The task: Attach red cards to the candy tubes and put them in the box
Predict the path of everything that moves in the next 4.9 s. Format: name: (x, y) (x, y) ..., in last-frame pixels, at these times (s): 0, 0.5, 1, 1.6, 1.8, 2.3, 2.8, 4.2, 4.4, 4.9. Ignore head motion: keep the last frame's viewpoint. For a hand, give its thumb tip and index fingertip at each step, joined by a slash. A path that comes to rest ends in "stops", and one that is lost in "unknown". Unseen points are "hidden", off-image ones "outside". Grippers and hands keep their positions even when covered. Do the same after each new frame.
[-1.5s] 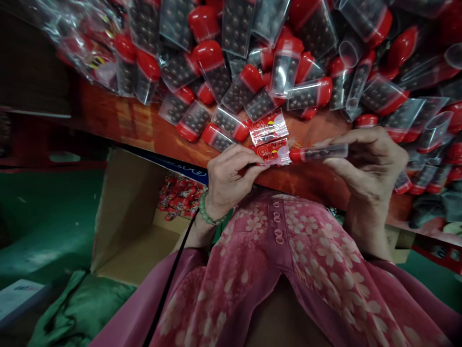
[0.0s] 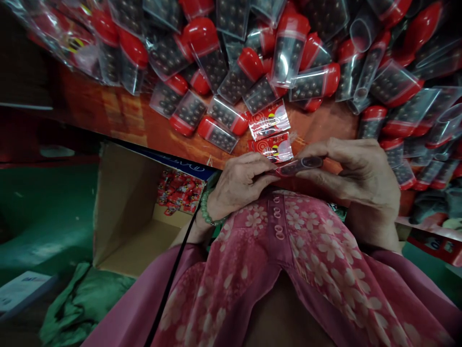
clear candy tube with red cap: (296, 167) (298, 156) (303, 154) (297, 141) (297, 140) (291, 125) (288, 134) (274, 123) (274, 123) (268, 127)
red printed sleeve card: (270, 168) (271, 165) (272, 162) (268, 137) (262, 124) (268, 94) (264, 103) (247, 96) (249, 100) (252, 114)
left hand: (279, 176)/(279, 171) (288, 178)/(288, 166) (291, 173)/(285, 149) (280, 152)/(263, 158) (281, 134)/(268, 144) (277, 117)/(275, 134) (276, 116)/(289, 111) (269, 105)/(280, 94) (282, 110)/(290, 109) (275, 108)/(287, 108)
right hand: (295, 175)/(292, 164) (297, 164)/(297, 151) (303, 160)/(309, 146) (307, 142)/(306, 127) (302, 142)/(305, 129) (297, 137)/(306, 132) (292, 144)/(299, 139) (280, 145)/(287, 132) (281, 143)/(289, 130) (278, 145)/(283, 132)

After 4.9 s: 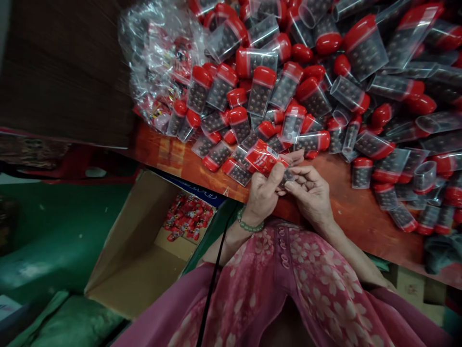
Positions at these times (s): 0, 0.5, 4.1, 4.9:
clear candy tube with red cap: (278, 171) (280, 181) hidden hidden
red printed sleeve card: (266, 161) (280, 181) hidden hidden
clear candy tube with red cap: (236, 173) (236, 173) (261, 145) (302, 182)
left hand: (283, 160)/(293, 157) (303, 194)/(312, 197) (286, 188)/(292, 188) (292, 200)/(289, 194)
right hand: (285, 184)/(289, 174) (282, 201)/(301, 198) (257, 160)/(254, 154) (302, 189)/(296, 177)

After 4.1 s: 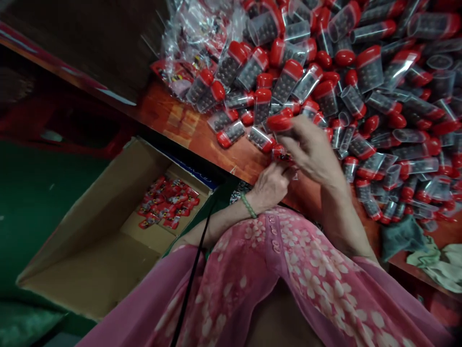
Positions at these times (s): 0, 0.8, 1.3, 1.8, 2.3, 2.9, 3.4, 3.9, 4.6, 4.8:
clear candy tube with red cap: (283, 125) (303, 170) (329, 172) (316, 194) (314, 196) (313, 197) (308, 194) (307, 190) (291, 173) (290, 171)
red printed sleeve card: hidden (288, 173) (292, 175) (289, 189) (286, 192) (287, 195) (288, 193) (290, 186) (273, 158) (272, 154)
left hand: (287, 174)/(292, 176) (294, 183)/(291, 178) (295, 181)/(290, 179) (305, 200)/(299, 194) (303, 201)/(297, 196) (303, 201)/(300, 195) (302, 196)/(298, 194) (295, 187)/(296, 168) (296, 165)/(293, 166) (292, 164)/(293, 167)
right hand: (276, 138)/(272, 135) (302, 176)/(297, 165) (323, 179)/(321, 165) (318, 199)/(310, 190) (316, 201)/(304, 194) (311, 200)/(300, 199) (306, 199)/(295, 194) (307, 195)/(303, 188) (289, 182)/(289, 169) (289, 181)/(290, 163)

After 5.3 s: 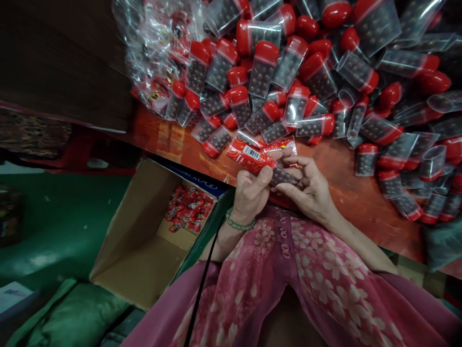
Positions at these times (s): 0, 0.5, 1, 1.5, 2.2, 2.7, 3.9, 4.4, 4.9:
clear candy tube with red cap: (278, 173) (274, 170) (270, 166) (267, 164) (256, 173) (163, 215) hidden hidden hidden
red printed sleeve card: (250, 156) (248, 155) (253, 147) (261, 158) (256, 173) (163, 217) hidden hidden hidden
clear candy tube with red cap: (263, 118) (263, 118) (263, 118) (263, 118) (263, 118) (263, 118) (262, 116) (283, 109) (309, 172)
left hand: (274, 167)/(282, 160) (270, 162)/(278, 160) (260, 159)/(275, 155) (251, 169)/(272, 162) (263, 180)/(276, 174) (159, 187)/(190, 170) (288, 181)/(285, 180) (287, 173)/(283, 174) (296, 186)/(288, 183)
right hand: (275, 186)/(285, 163) (270, 184)/(278, 169) (267, 189)/(272, 169) (273, 181)/(279, 165) (270, 184)/(285, 180) (296, 196)/(289, 188) (253, 120)/(255, 125) (277, 129)/(272, 87) (299, 189)/(298, 167)

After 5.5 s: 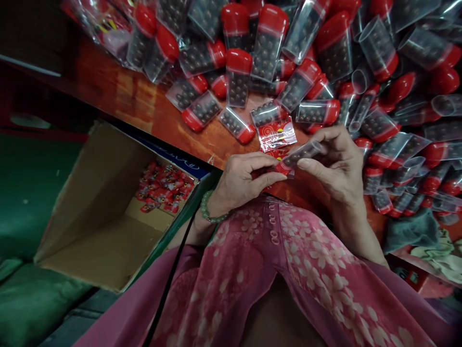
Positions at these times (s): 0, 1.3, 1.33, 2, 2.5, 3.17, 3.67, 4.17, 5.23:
clear candy tube with red cap: (300, 157) (299, 163) (299, 163) (288, 177) (291, 181) (287, 160) (273, 156) (270, 152) (271, 150)
red printed sleeve card: (274, 170) (274, 182) (275, 183) (266, 195) (274, 199) (259, 142) (245, 130) hidden (254, 131)
left hand: (291, 180)/(286, 170) (297, 165)/(288, 182) (297, 165)/(289, 182) (290, 189)/(285, 187) (302, 193)/(296, 189) (263, 175)/(268, 146) (275, 150)/(282, 148) unknown
right hand: (297, 165)/(308, 150) (297, 162)/(296, 145) (298, 162)/(296, 146) (292, 175)/(286, 159) (303, 173)/(299, 159) (301, 165)/(301, 150) (271, 171)/(264, 167) (269, 170)/(263, 162) (267, 168)/(268, 164)

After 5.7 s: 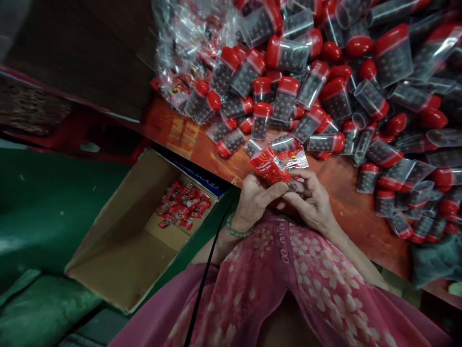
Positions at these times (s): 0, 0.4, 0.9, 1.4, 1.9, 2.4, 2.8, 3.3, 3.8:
clear candy tube with red cap: (282, 175) (282, 184) (254, 196) hidden hidden hidden hidden hidden hidden
red printed sleeve card: (271, 167) (280, 182) (256, 197) hidden hidden hidden hidden hidden hidden
clear candy tube with red cap: (284, 146) (284, 146) (284, 146) (284, 146) (284, 146) (284, 146) (284, 146) (273, 147) (286, 130)
left hand: (285, 182)/(286, 183) (290, 194)/(295, 202) (261, 203)/(266, 199) (223, 198)/(208, 183) (293, 193)/(298, 174) (290, 181)/(295, 165) (295, 177)/(295, 174) (286, 186)/(287, 190) (291, 170)/(295, 173)
right hand: (281, 195)/(284, 178) (286, 201)/(295, 190) (273, 222)/(278, 203) (291, 198)/(293, 176) (296, 194)/(291, 183) (299, 172)/(291, 165) (306, 173)/(301, 180) (252, 157)/(253, 148) (273, 140)/(270, 114)

